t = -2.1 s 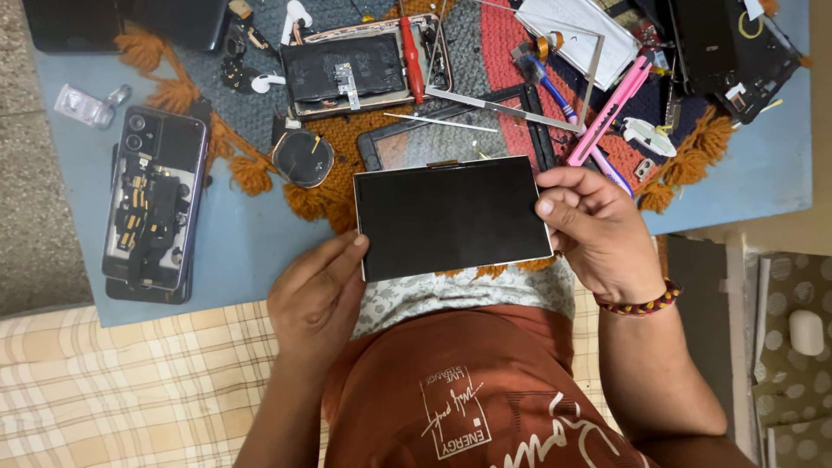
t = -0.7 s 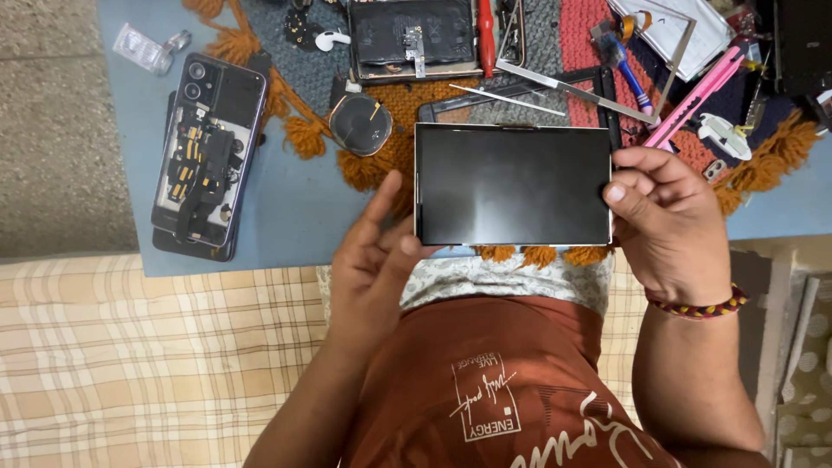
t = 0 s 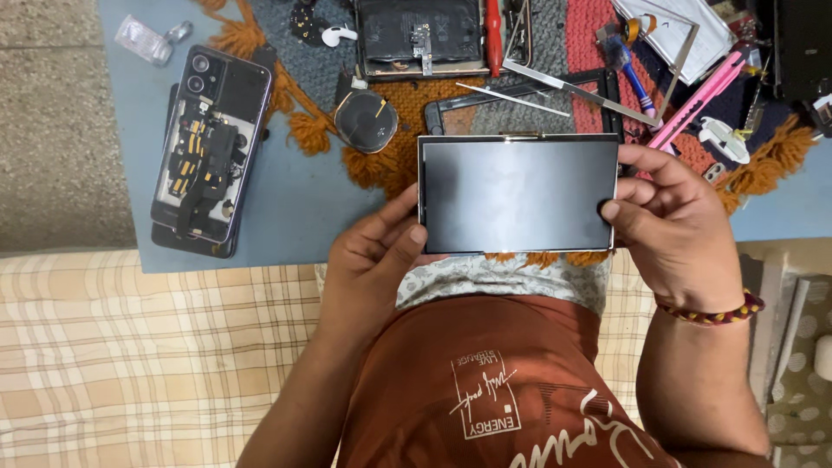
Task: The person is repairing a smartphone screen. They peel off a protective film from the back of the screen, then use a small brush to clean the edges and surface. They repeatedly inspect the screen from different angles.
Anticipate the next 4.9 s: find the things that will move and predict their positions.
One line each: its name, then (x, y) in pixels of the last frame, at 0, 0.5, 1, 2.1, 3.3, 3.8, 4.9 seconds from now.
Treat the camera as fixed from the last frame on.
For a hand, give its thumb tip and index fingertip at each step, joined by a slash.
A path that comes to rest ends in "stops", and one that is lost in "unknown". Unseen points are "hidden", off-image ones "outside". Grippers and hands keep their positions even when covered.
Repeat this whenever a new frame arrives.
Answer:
black rectangular display panel with orange ribbon cable: (517, 194) (519, 194) (522, 197) (478, 210) (466, 195) (466, 191) (476, 195)
left hand: (420, 231)/(422, 187) (421, 232)/(427, 190) (421, 238)/(423, 197) (418, 226)/(428, 206) (400, 222)/(411, 206) (396, 219)/(410, 199) (398, 220)/(415, 207)
right hand: (613, 205)/(618, 154) (617, 203)/(624, 153) (620, 205)/(625, 161) (586, 219)/(582, 191) (588, 231)/(584, 215) (589, 241)/(585, 216) (568, 257)/(589, 208)

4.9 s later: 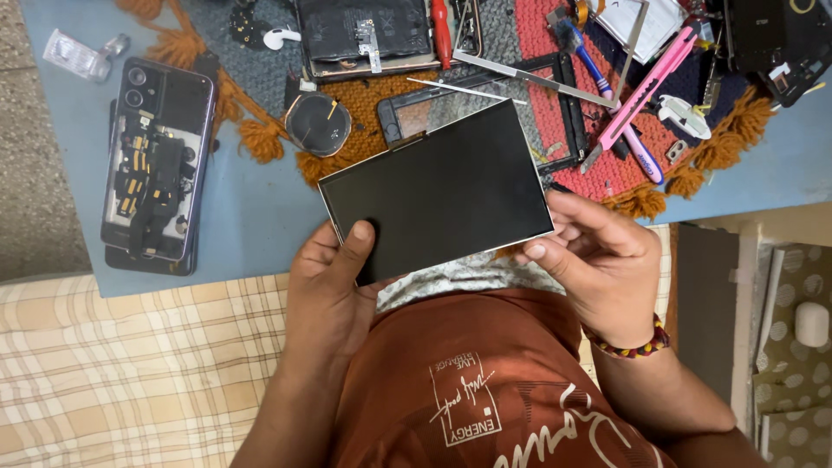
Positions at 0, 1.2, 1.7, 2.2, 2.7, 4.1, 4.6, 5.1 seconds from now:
black rectangular display panel with orange ribbon cable: (438, 194) (433, 214) (436, 219) (434, 219) (439, 228) stops
left hand: (361, 224)/(378, 210) (366, 243)/(373, 219) (373, 250)/(381, 229) (372, 245)/(378, 220) (374, 249)/(383, 228) stops
right hand: (535, 249)/(551, 199) (553, 223)/(544, 218) (548, 225)/(543, 228) (560, 218)/(549, 204) (551, 223)/(549, 209) (560, 225)/(563, 210) (548, 230)/(554, 216) (549, 225)/(548, 202)

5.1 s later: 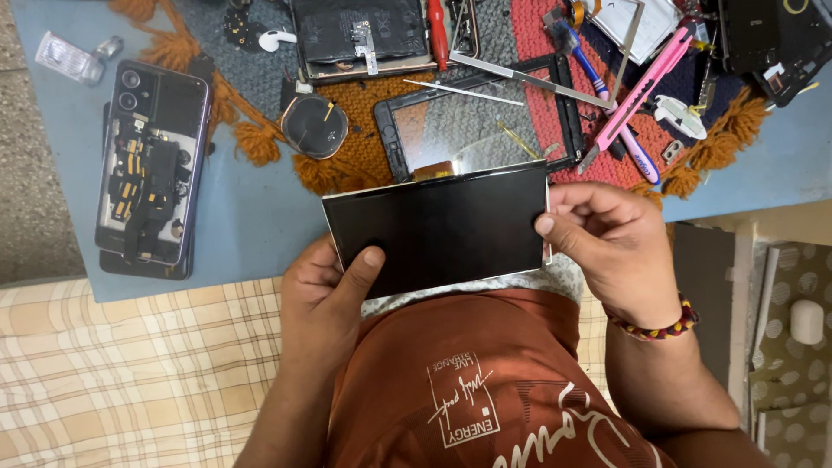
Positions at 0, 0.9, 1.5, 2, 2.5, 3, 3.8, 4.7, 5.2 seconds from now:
black rectangular display panel with orange ribbon cable: (439, 230) (450, 236) (445, 227) (433, 213) (436, 213) (437, 211) (440, 211) (474, 217) (475, 263)
left hand: (376, 252)/(382, 230) (389, 257)/(391, 229) (383, 255)/(384, 230) (368, 249)/(368, 221) (369, 248)/(371, 220) (368, 246)/(370, 219) (369, 249)/(371, 222) (412, 272)/(401, 238) (439, 246)/(430, 224)
right hand: (546, 223)/(545, 200) (550, 213)/(545, 203) (556, 213)/(545, 199) (566, 218)/(555, 203) (571, 224)/(559, 207) (557, 245)/(555, 209) (557, 241)/(566, 214) (543, 231)/(533, 203) (531, 253)/(520, 235)

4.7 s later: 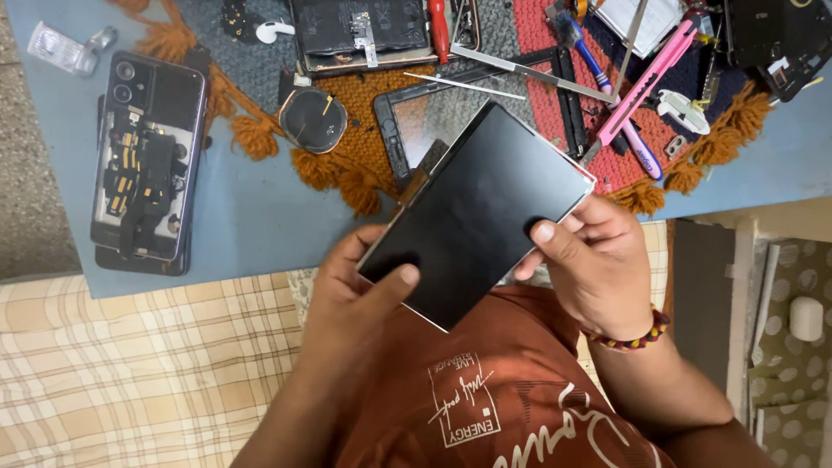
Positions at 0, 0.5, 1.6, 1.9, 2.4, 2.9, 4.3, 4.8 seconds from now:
black rectangular display panel with orange ribbon cable: (474, 214) (476, 261) (460, 281) (465, 285) (468, 282) (468, 287) (468, 285) (461, 283)
left hand: (411, 270)/(400, 236) (439, 244)/(430, 221) (444, 246)/(447, 229) (451, 252)/(456, 235) (455, 267)/(456, 247) (453, 270)/(451, 258) (426, 263)/(448, 243) (417, 255)/(431, 236)
right hand: (543, 229)/(534, 201) (532, 251)/(520, 233) (535, 258)/(523, 259) (539, 256)/(529, 237) (539, 250)/(527, 238) (540, 251)/(524, 237) (529, 248)/(525, 232) (516, 268)/(508, 253)

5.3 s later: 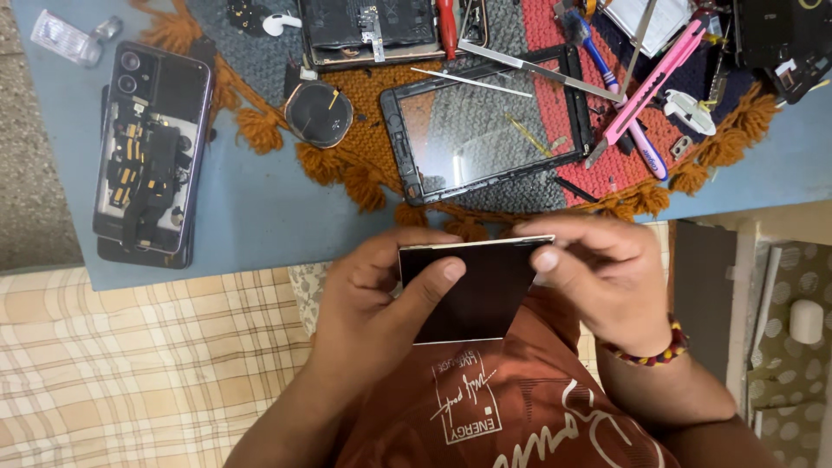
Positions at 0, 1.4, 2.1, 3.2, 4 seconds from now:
black rectangular display panel with orange ribbon cable: (469, 287) (464, 282) (446, 239) (514, 244) (519, 247)
left hand: (452, 269)/(453, 250) (444, 254)/(445, 237) (400, 218)/(392, 206) (398, 231)/(402, 193) (416, 253)/(423, 215)
right hand: (540, 255)/(532, 237) (533, 257)/(541, 225) (511, 269)/(501, 224) (589, 233)/(599, 218) (593, 239)/(602, 217)

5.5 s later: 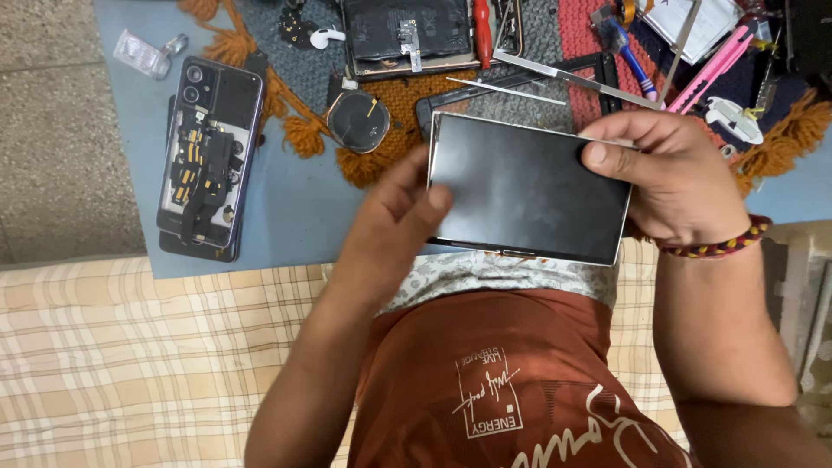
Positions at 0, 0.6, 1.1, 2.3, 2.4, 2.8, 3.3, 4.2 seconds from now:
black rectangular display panel with orange ribbon cable: (530, 189) (520, 188) (521, 186) (513, 186) (509, 185) (516, 187) (503, 193) (483, 172)
left hand: (443, 192)/(449, 152) (462, 266)/(478, 245) (433, 245)/(411, 215) (421, 216)/(416, 198) (421, 215)/(417, 197) (428, 224)/(428, 194) (413, 233)/(422, 208) (408, 212)/(410, 180)
right hand: (594, 149)/(586, 138) (567, 160)/(567, 154) (565, 157)/(576, 131) (598, 213)/(609, 192) (599, 215)/(609, 189) (620, 211)/(631, 178) (590, 204)/(598, 164) (550, 179)/(567, 160)

